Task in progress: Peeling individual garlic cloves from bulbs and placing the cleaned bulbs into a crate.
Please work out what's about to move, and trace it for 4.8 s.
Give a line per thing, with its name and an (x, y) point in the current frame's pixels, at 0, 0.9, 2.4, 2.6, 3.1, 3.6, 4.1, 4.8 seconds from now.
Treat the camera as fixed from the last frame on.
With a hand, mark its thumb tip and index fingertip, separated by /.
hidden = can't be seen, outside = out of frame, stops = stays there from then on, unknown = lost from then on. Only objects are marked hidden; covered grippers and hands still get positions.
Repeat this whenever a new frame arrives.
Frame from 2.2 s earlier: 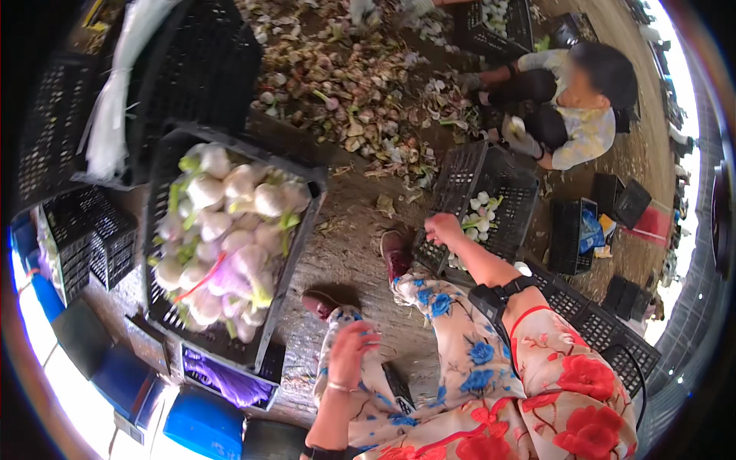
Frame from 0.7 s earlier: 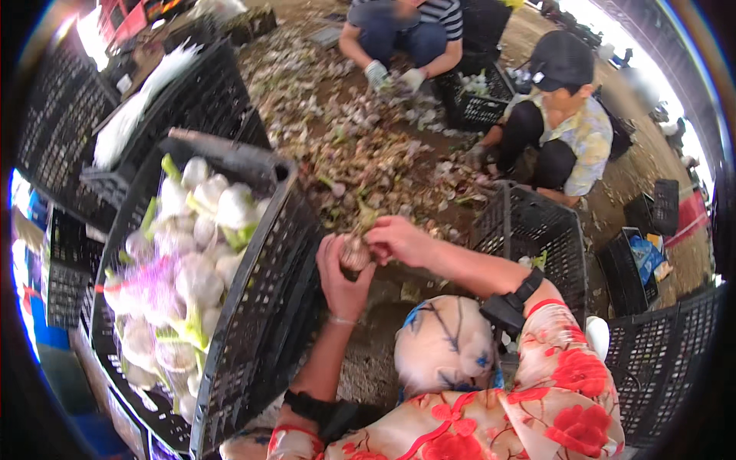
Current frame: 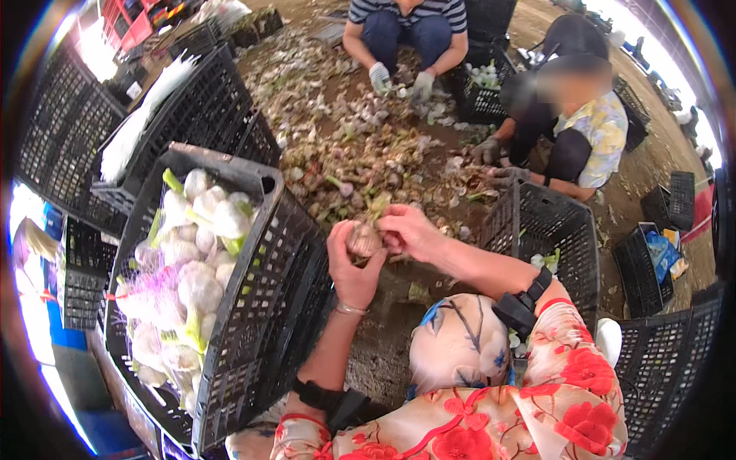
large garlic bulb with green stem: (365, 238) (369, 233) (375, 256) (374, 255) (374, 252) (374, 246) (360, 242) (359, 240)
left hand: (379, 250)/(350, 225) (352, 235)/(362, 224) (370, 261)/(366, 235) (370, 259)/(364, 236) (363, 255)/(365, 235) (359, 233)/(367, 224) (343, 229)/(355, 218) (337, 230)/(355, 221)
right hand: (379, 222)/(382, 225) (379, 226)/(372, 220) (397, 226)/(391, 224) (386, 244)/(387, 237) (394, 244)/(395, 241) (408, 240)/(409, 231) (403, 259)/(390, 244) (378, 242)/(384, 241)

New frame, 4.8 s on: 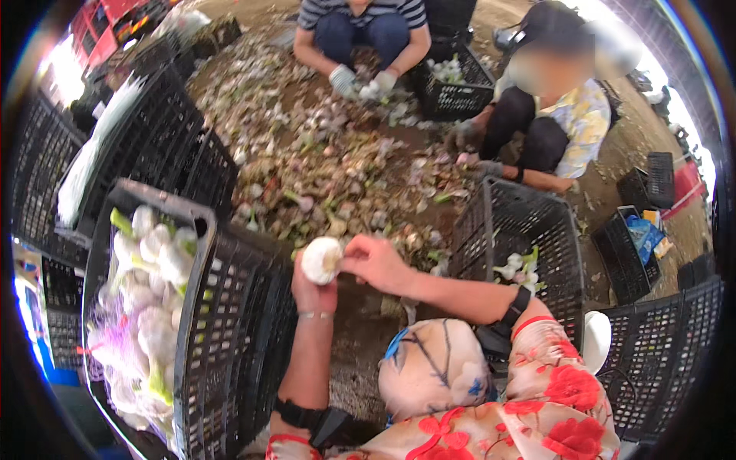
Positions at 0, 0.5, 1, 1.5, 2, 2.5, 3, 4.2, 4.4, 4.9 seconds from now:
large garlic bulb with green stem: (323, 260) (330, 263) (397, 242) (418, 195) hidden hidden hidden hidden hidden hidden
small garlic bulb with stem: hidden hidden hidden hidden hidden hidden (384, 236) (339, 258) stops
left hand: (300, 249)/(318, 238) (301, 253)/(312, 253) (306, 258)/(317, 258) (325, 289)/(331, 286) (333, 284)/(339, 280) (332, 302)/(338, 298) (349, 269)/(341, 255) (327, 259)/(331, 252) (323, 258)/(328, 252) (316, 251)/(328, 247)
right hand: (343, 262)/(350, 259) (332, 279)/(325, 241) (401, 227)/(389, 235) (428, 177)/(415, 188) (424, 113)/(420, 121) (407, 240)/(409, 238) (373, 228)/(373, 236) (345, 253)/(347, 255) stops

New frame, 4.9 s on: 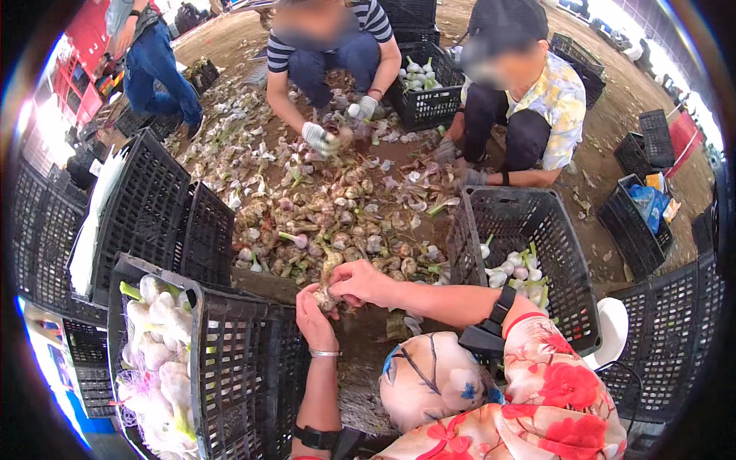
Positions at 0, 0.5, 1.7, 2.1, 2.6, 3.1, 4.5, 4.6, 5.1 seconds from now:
small garlic bulb with stem: (325, 297) (327, 295) (336, 288) (330, 288) (303, 285) (316, 285) hidden hidden hidden
garlic bulb with long green stem: hidden hidden hidden hidden hidden hidden (401, 254) (374, 244) (323, 294)
left hand: (305, 293)/(317, 287) (306, 288)/(320, 281) (324, 289)/(324, 277) (320, 293)/(317, 283) (284, 289)/(290, 272) (291, 290)/(307, 282) (337, 314)/(342, 309) (335, 301)/(340, 295) (319, 298)/(306, 281)
right hand: (333, 291)/(335, 292) (336, 283)/(339, 279) (346, 275)/(343, 274) (337, 280)/(338, 283) (379, 306)/(386, 302) (362, 313)/(349, 297) (401, 248)/(411, 255) (378, 242)/(382, 240) (327, 279)/(334, 286)

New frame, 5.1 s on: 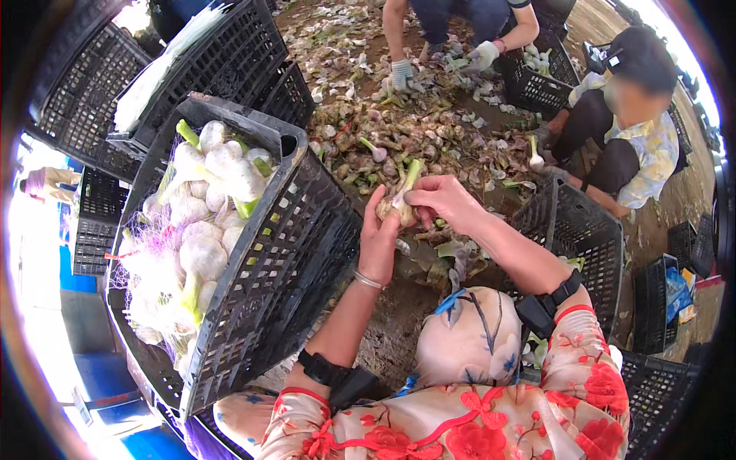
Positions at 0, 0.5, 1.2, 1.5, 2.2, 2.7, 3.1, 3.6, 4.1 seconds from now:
garlic bulb with long green stem: (398, 209) (401, 211) (403, 208) (407, 192) (426, 222) (400, 208) (393, 196) (409, 212) (415, 228)
left hand: (393, 211)/(383, 189) (409, 218)/(390, 187) (413, 210)/(391, 182) (397, 192)/(400, 183) (422, 234)/(426, 208) (385, 196)/(385, 203) (371, 186)/(387, 180) (387, 204)/(396, 200) (403, 222)/(400, 216)
right hand: (411, 195)/(413, 205) (416, 201)/(416, 203) (420, 198)/(417, 206) (425, 179)/(416, 184) (441, 187)/(440, 196) (432, 185)/(426, 191) (438, 253)/(425, 237) (427, 222)/(426, 232) (419, 241)/(407, 207)

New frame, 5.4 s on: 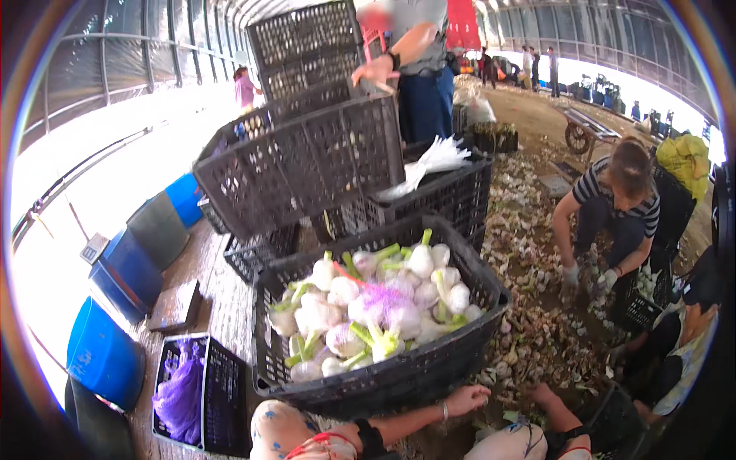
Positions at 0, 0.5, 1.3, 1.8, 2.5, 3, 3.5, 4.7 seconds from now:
empty black plastic crate: (301, 167) (301, 167) (297, 179) (293, 187) (225, 266) (258, 287) (235, 319) (235, 319)
left hand: (485, 399)/(489, 393) (476, 448)/(493, 434) (279, 186)/(271, 182) (272, 166)/(260, 156) (199, 244)/(189, 242) (261, 306)/(255, 297) (222, 277)/(214, 257) (445, 424)/(455, 415)
right hand: (523, 396)/(525, 392) (524, 383)/(525, 380) (559, 387)/(558, 382) (557, 399)/(556, 396) (535, 388)/(535, 385) (543, 397)/(545, 397) (524, 396)/(529, 390) (523, 381)/(531, 373)

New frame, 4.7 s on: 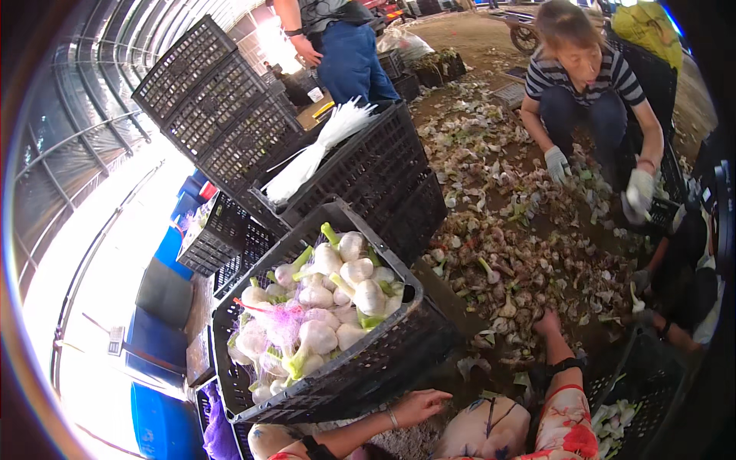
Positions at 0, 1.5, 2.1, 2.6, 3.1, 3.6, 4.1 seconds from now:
garlic bulb with brownish skin: hidden (489, 347) (479, 350) (475, 354) (478, 354) (476, 357) (468, 346)
left hand: (441, 407)/(451, 394) (488, 354)/(483, 335) (477, 350)/(483, 336) (463, 343)/(475, 334) (469, 344)/(478, 337) (469, 351)/(480, 342) (456, 339)/(474, 342)
right hand: (538, 324)/(546, 312) (499, 342)/(497, 343) (494, 344)/(490, 341) (487, 349)/(483, 349) (488, 346)/(487, 346) (485, 354)/(481, 352) (489, 342)/(478, 344)

